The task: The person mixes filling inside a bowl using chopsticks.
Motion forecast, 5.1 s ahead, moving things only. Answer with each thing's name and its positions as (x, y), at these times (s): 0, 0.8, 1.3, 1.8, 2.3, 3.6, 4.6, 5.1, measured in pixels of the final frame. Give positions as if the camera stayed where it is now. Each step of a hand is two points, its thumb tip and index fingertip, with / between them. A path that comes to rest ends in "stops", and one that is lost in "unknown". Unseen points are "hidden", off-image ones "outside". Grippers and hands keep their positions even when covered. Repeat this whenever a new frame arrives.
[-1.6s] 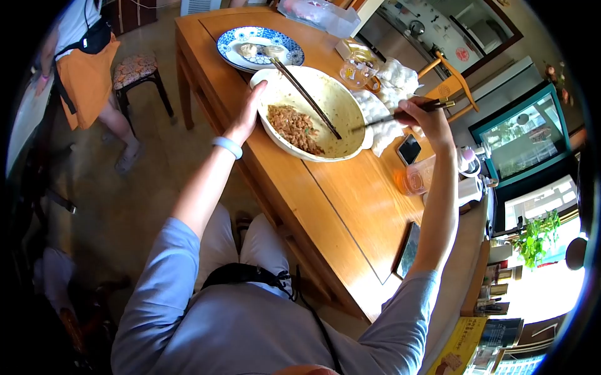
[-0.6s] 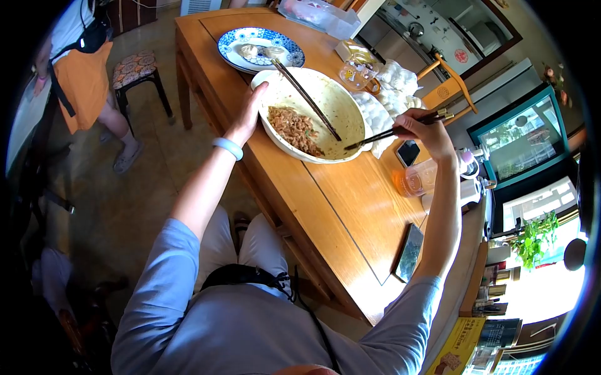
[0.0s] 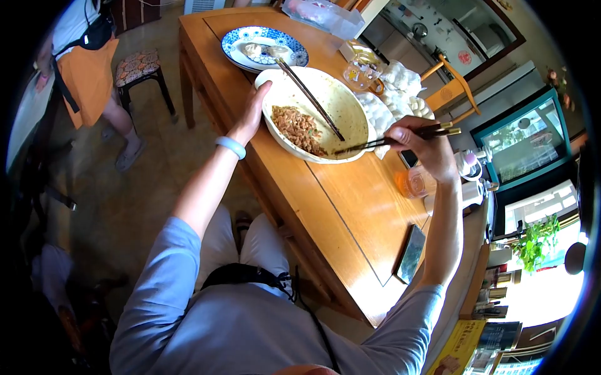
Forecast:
pair of dark chopsticks with gold ends: (396, 140) (337, 117) (326, 99) (337, 99) (350, 151) (396, 152) (401, 150) (378, 158)
pair of dark chopsticks with gold ends: (311, 98) (311, 98) (311, 98) (311, 98) (311, 98) (321, 99) (353, 97) (331, 90)
left hand: (268, 83)/(276, 79) (261, 78)/(278, 77) (258, 76)/(278, 75) (262, 75)/(282, 74) (257, 73)/(276, 74) (311, 57)/(309, 60) (353, 57)/(352, 55) (333, 48)/(328, 46)
right hand: (393, 130)/(391, 134) (321, 110)/(322, 117) (319, 89)/(318, 97) (329, 86)/(329, 94) (348, 151)/(350, 148) (406, 143)/(392, 147) (422, 146)/(406, 146) (397, 150)/(382, 153)

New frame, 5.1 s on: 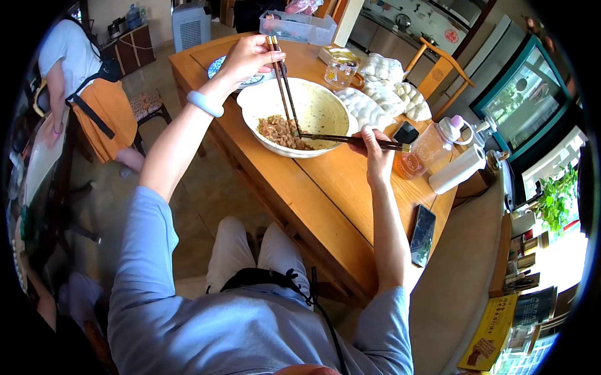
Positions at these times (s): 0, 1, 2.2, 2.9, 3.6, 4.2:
pair of dark chopsticks with gold ends: (285, 87) (283, 93) (284, 92) (265, 90) (269, 143) (255, 145)
left hand: (282, 54)/(280, 53) (282, 58)/(282, 57) (286, 61)/(280, 59) (243, 74)/(244, 70) (252, 151)/(252, 140) (259, 150)/(258, 140)
right hand: (368, 127)/(358, 134) (361, 115)/(352, 124) (359, 116)/(348, 125) (359, 119)/(349, 129) (357, 125)/(348, 132) (359, 128)/(353, 131)

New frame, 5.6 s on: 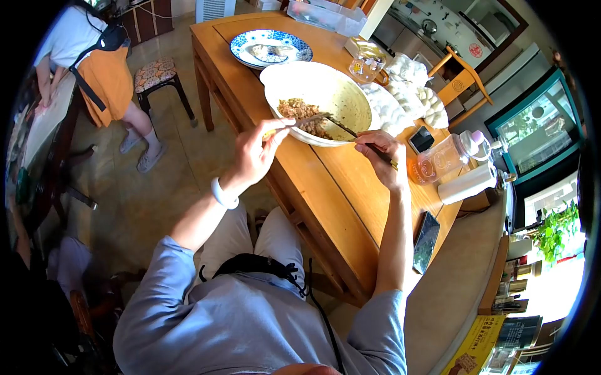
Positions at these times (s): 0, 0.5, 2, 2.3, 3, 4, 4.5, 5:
pair of dark chopsticks with gold ends: (297, 123) (296, 120) (292, 122) (300, 132) (292, 110) (301, 126) (312, 134) (317, 139)
left hand: (283, 132)/(283, 121) (282, 127)/(283, 118) (276, 131)/(276, 123) (280, 140)/(283, 130) (280, 111)/(283, 103) (287, 133)/(288, 122) (296, 145)/(301, 134) (300, 151)/(304, 141)
right hand: (360, 148)/(360, 140) (359, 151)/(357, 145) (359, 146)/(357, 138) (359, 146)/(357, 139) (358, 147)/(354, 141) (365, 138)/(364, 132) (368, 136)/(369, 131) (376, 133)/(373, 130)

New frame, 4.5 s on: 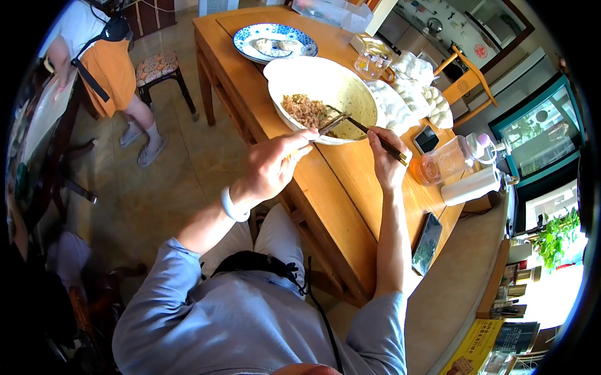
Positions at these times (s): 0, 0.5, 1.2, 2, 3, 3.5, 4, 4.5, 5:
pair of dark chopsticks with gold ends: (367, 132) (373, 132) (375, 133) (374, 132) (381, 133) (379, 133) (383, 130) (389, 109) (387, 122)
pair of dark chopsticks with gold ends: (317, 133) (323, 138) (321, 136) (307, 113) (317, 125) (316, 125) (293, 85) (328, 73) (328, 68)
left hand: (301, 144)/(306, 133) (304, 151)/(309, 140) (303, 144)/(309, 131) (297, 117)/(305, 107) (307, 136)/(312, 125) (316, 129)/(321, 119) (276, 73)/(272, 69) (327, 47)/(325, 36) (333, 39)/(327, 34)
right hand: (374, 135)/(375, 131) (382, 132)/(379, 129) (381, 134)/(380, 130) (382, 134)/(380, 130) (398, 127)/(389, 131) (393, 127)/(386, 128) (393, 127)/(389, 122) (417, 107)/(403, 109) (413, 114)/(400, 118)

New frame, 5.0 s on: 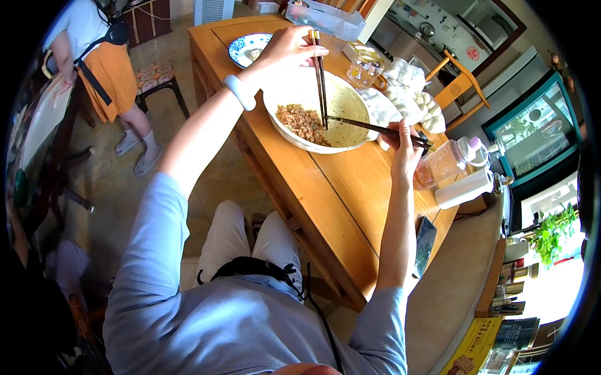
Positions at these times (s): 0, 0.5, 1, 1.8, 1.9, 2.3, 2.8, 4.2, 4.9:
pair of dark chopsticks with gold ends: (378, 129) (367, 135) (378, 119) (376, 129) (377, 137) (376, 126) (381, 137) (342, 126) (347, 113)
pair of dark chopsticks with gold ends: (320, 80) (327, 81) (328, 82) (330, 83) (331, 83) (332, 84) (316, 67) (307, 87) (304, 92)
left hand: (325, 51)/(319, 45) (338, 51)/(325, 46) (339, 51)/(326, 47) (341, 55)/(331, 49) (342, 54)/(332, 48) (343, 54)/(334, 48) (307, 35)/(300, 35) (288, 68)/(288, 73) (265, 71)/(275, 73)
right hand: (404, 121)/(392, 126) (383, 131)/(374, 133) (403, 120)/(390, 121) (401, 123)/(388, 127) (396, 128)/(385, 132) (398, 118)/(386, 123) (398, 129)/(390, 133) (354, 110)/(346, 118) (359, 95)/(348, 105)

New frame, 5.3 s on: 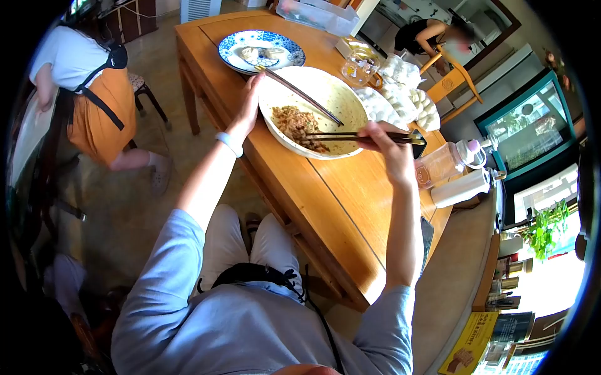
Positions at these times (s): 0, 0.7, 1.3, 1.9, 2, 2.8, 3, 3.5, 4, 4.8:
pair of dark chopsticks with gold ends: (362, 137) (352, 139) (330, 150) (352, 132) (337, 136) (325, 159) (325, 159) (325, 159) (325, 159) (329, 114)
left hand: (259, 73)/(268, 74) (258, 75)/(269, 76) (257, 75)/(265, 80) (257, 79)/(267, 77) (258, 77)/(268, 76) (254, 76)/(266, 74) (254, 77)/(265, 76) (256, 78)/(265, 78) (258, 74)/(266, 87) (258, 74)/(269, 79)
right hand: (373, 121)/(363, 130) (360, 143)/(358, 139) (335, 160)/(333, 155) (345, 123)/(347, 127) (325, 131)/(331, 131) (384, 231)/(392, 216) (398, 254)/(405, 241) (385, 274)/(395, 260) (319, 166)/(352, 127) (326, 113)/(327, 110)

